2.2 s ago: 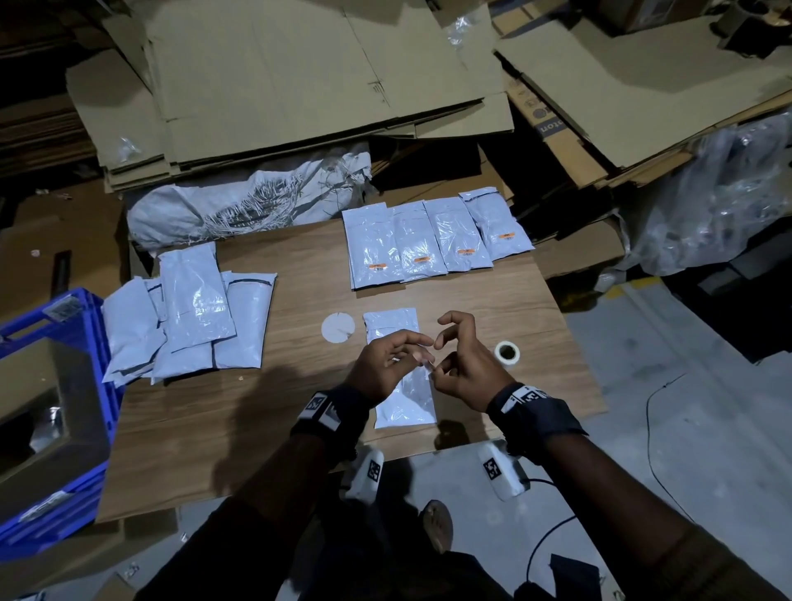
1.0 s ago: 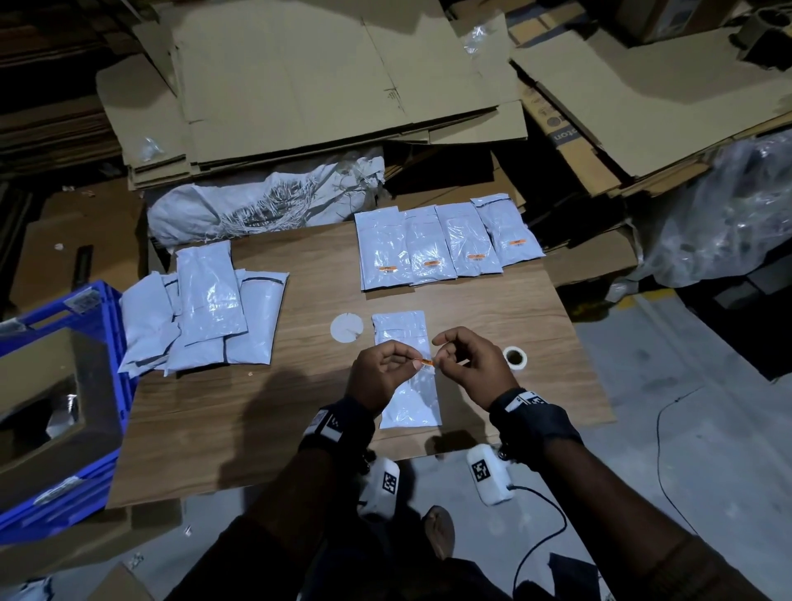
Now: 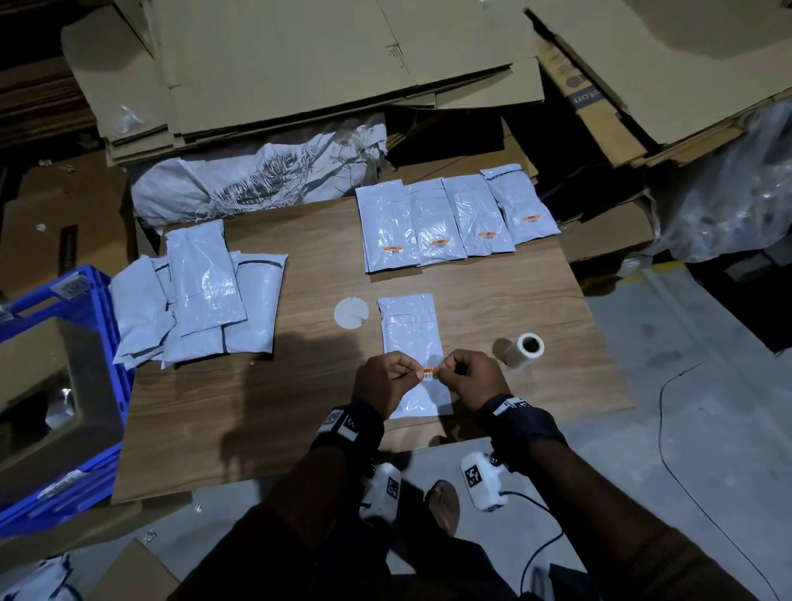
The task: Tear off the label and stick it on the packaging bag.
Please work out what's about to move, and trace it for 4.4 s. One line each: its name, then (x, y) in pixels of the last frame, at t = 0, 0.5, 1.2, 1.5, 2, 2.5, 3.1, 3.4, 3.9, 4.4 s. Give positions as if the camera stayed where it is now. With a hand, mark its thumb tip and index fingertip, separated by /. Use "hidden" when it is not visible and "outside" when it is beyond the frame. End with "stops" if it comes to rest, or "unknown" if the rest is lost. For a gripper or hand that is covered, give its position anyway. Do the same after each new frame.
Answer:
orange and white label: (427, 373) (420, 394) (419, 396) (419, 395) (417, 396) (417, 395) (412, 398) (414, 398) (408, 330) (434, 264)
white packaging bag: (413, 352) (413, 352) (413, 352) (413, 352) (413, 352) (413, 352) (402, 359) (410, 359) (403, 299) (425, 244)
left hand: (421, 375)/(419, 374) (410, 397)/(412, 397) (412, 401)/(411, 400) (415, 395)/(395, 397) (413, 394)/(385, 400) (415, 389)/(383, 398) (405, 401)/(379, 386) (403, 384)/(382, 379) (383, 333)/(376, 313) (410, 270)/(408, 251)
right hand: (438, 373)/(444, 379) (429, 395)/(436, 402) (424, 396)/(436, 402) (427, 394)/(443, 402) (423, 392)/(440, 400) (424, 392)/(441, 400) (419, 397)/(434, 394) (425, 392)/(435, 379) (424, 328)/(416, 310) (448, 257)/(441, 240)

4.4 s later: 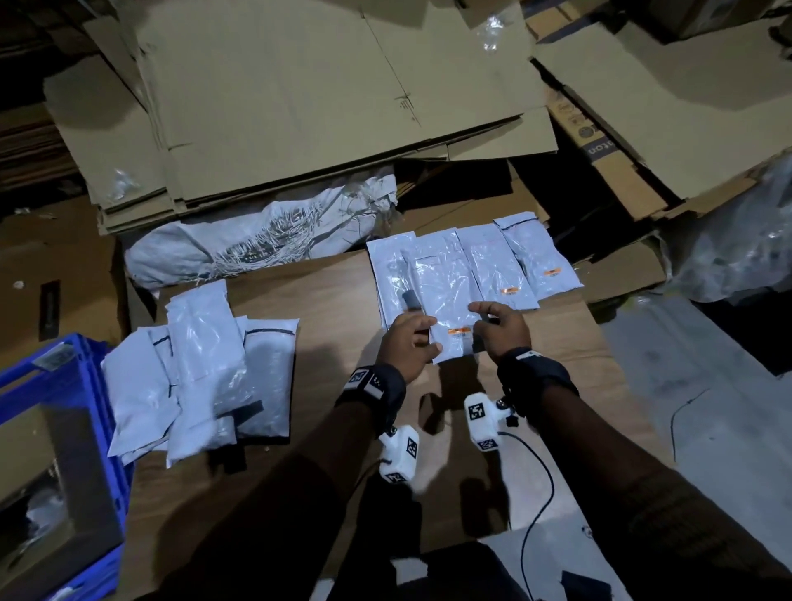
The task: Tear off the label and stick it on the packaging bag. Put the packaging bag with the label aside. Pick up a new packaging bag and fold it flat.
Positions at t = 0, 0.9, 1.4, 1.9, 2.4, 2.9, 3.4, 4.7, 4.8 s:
orange and white label: (459, 331) (455, 312) (460, 302) stops
white packaging bag: (445, 305) (447, 278) stops
white packaging bag: (210, 351) (210, 351) (210, 351) (210, 357) (234, 362) (366, 411) (432, 456) (426, 456) (425, 455)
left hand: (439, 346)/(436, 323) (448, 325)/(439, 303) (417, 331)/(417, 312) (215, 390)/(203, 375) (225, 409)/(227, 398) (292, 414)/(292, 439) (385, 463)/(385, 468) (413, 457)/(411, 420) (412, 460)/(410, 421)
right hand: (478, 328)/(469, 309) (465, 328)/(458, 315) (440, 327)/(431, 318) (268, 395)/(260, 373) (258, 387)/(253, 351) (422, 422)/(412, 415) (497, 491)/(475, 475) (425, 452)/(430, 413) (430, 454)/(439, 414)

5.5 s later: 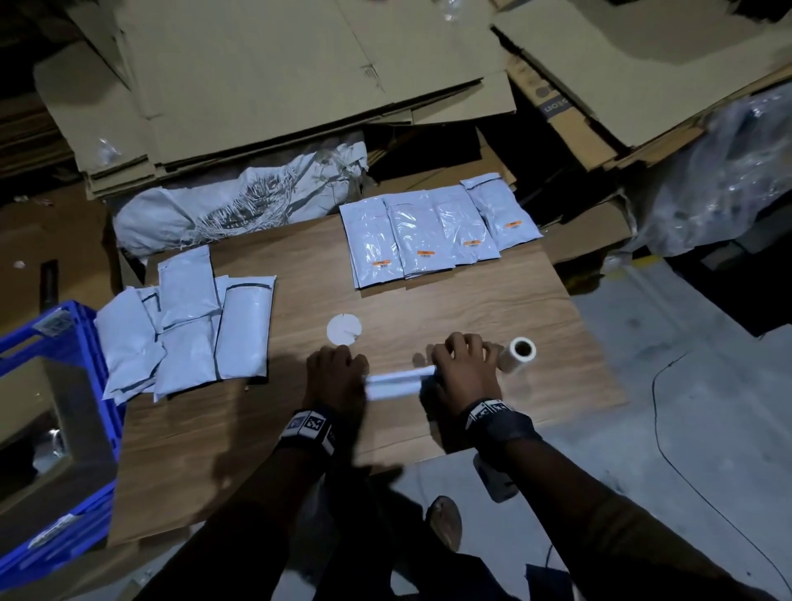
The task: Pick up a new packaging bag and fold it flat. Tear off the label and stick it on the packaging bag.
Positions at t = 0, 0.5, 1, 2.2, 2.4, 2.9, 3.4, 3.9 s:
white packaging bag: (401, 383) (395, 377) (394, 368) (397, 372) (398, 374) (411, 378) (441, 418) (441, 418)
roll of labels: (517, 353) (517, 353) (517, 353) (517, 353) (517, 353) (517, 355) (502, 331) (489, 322)
left hand: (352, 407)/(356, 387) (374, 422)/(372, 398) (376, 375)/(376, 346) (379, 423)/(371, 396) (396, 429)/(383, 395) (421, 407)/(412, 387) (495, 361)/(493, 307) (485, 350)/(479, 311)
right hand: (439, 389)/(441, 368) (446, 412)/(441, 395) (386, 375)/(389, 347) (430, 405)/(428, 397) (434, 398)/(421, 385) (518, 371)/(508, 341) (517, 325)/(512, 334) (523, 312)/(512, 301)

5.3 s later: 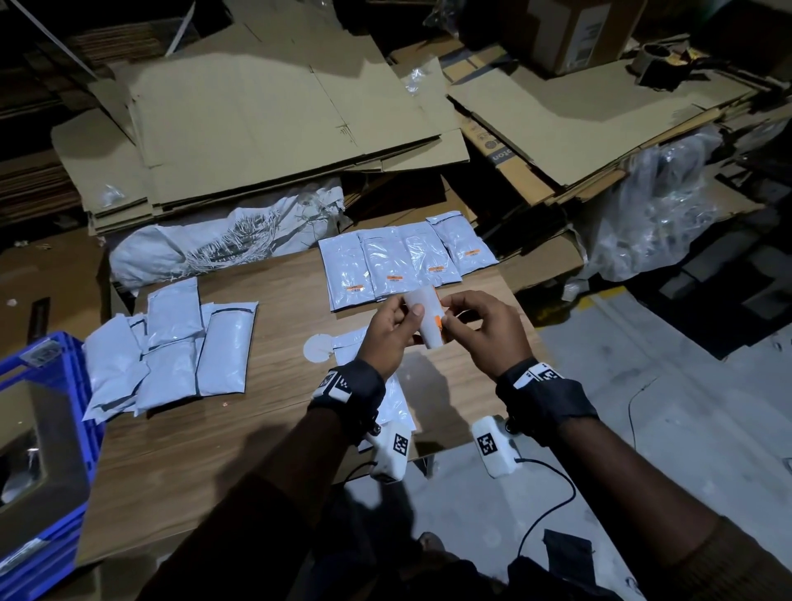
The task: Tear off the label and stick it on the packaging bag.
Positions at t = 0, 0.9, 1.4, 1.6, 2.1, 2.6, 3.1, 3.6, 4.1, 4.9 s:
roll of labels: (426, 315) (420, 308) (422, 307) (426, 309) (423, 304) (421, 308) (422, 316) (424, 308) (429, 309) (426, 297)
left hand: (418, 306)/(419, 305) (428, 306)/(421, 291) (428, 307)/(420, 295) (429, 308)/(421, 299) (429, 304)/(420, 291) (427, 307)/(417, 293) (425, 314)/(415, 296) (431, 308)/(419, 300) (431, 305)/(420, 300) (434, 301)/(420, 291)
right hand: (447, 318)/(443, 308) (438, 314)/(447, 323) (445, 315)/(447, 320) (451, 318)/(449, 321) (446, 311)/(447, 315) (445, 317)/(445, 317) (455, 323)/(447, 322) (449, 314)/(450, 320) (463, 314)/(454, 316) (456, 305)/(458, 310)

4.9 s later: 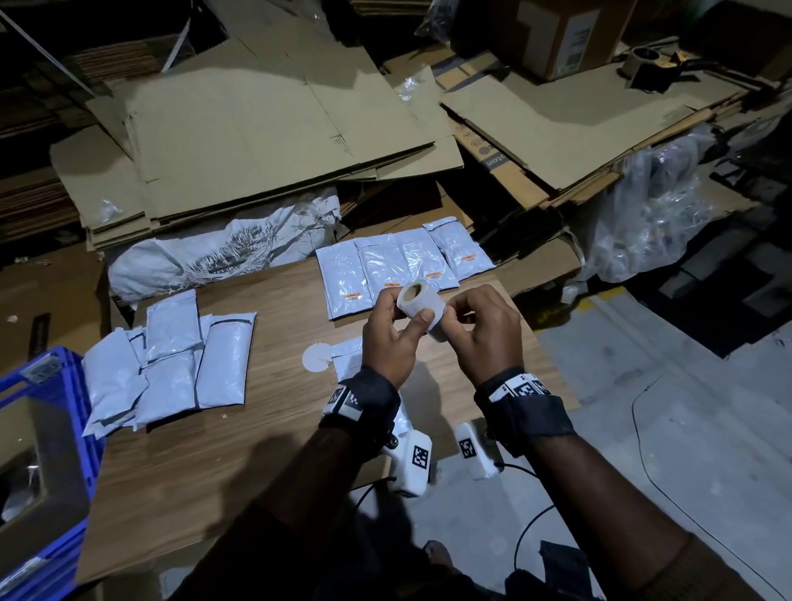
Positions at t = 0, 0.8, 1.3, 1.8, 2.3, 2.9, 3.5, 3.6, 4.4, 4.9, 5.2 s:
roll of labels: (421, 305) (416, 305) (419, 309) (420, 313) (424, 311) (426, 314) (432, 316) (434, 315) (438, 315) (473, 345) (482, 346)
orange and white label: hidden hidden hidden hidden hidden hidden (464, 310) (469, 310) (500, 298) (530, 303) (532, 302)
left hand: (429, 309)/(415, 299) (425, 310)/(410, 302) (421, 310)/(408, 299) (424, 312)/(416, 298) (442, 312)/(426, 300) (434, 314)/(418, 298) (429, 323)/(417, 305) (428, 321)/(417, 303) (432, 318)/(431, 299) (466, 351)/(483, 332) (479, 346)/(495, 345)
right hand: (451, 312)/(453, 317) (440, 313)/(447, 318) (444, 316)/(449, 309) (449, 321)/(451, 314) (444, 314)/(465, 312) (455, 319)/(458, 310) (469, 308)/(474, 315) (473, 304)/(478, 313) (510, 300)/(507, 308) (533, 301)/(541, 312) (534, 305)/(543, 311)

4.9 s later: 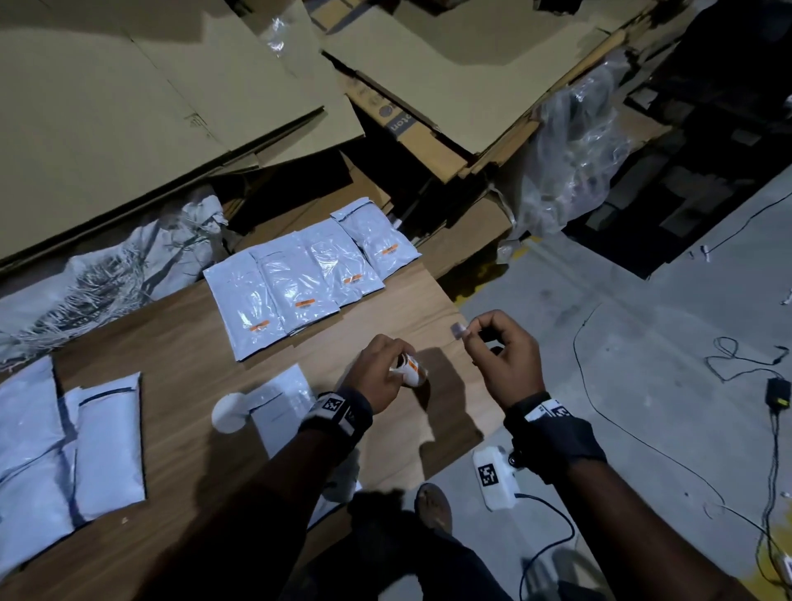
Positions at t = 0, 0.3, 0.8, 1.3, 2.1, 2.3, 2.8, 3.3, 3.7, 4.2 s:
orange and white label: (459, 330) (462, 321) (438, 318) (331, 369) (252, 413) (242, 411) (238, 406) (233, 432) (281, 468) (314, 486)
left hand: (400, 381)/(415, 355) (412, 376)/(431, 367) (405, 347)/(411, 335) (324, 359)/(325, 344) (241, 404)/(239, 393) (233, 400)/(229, 396) (227, 402)/(225, 398) (221, 441)/(216, 440) (275, 479)/(267, 472) (312, 493)/(303, 491)
right hand: (463, 327)/(473, 340) (465, 324)/(476, 332) (449, 323)/(456, 329) (349, 373)/(345, 373) (282, 404)/(261, 407) (256, 401)/(260, 408) (244, 406)/(267, 411) (249, 427)/(260, 438) (291, 461)/(303, 470) (322, 483)/(332, 489)

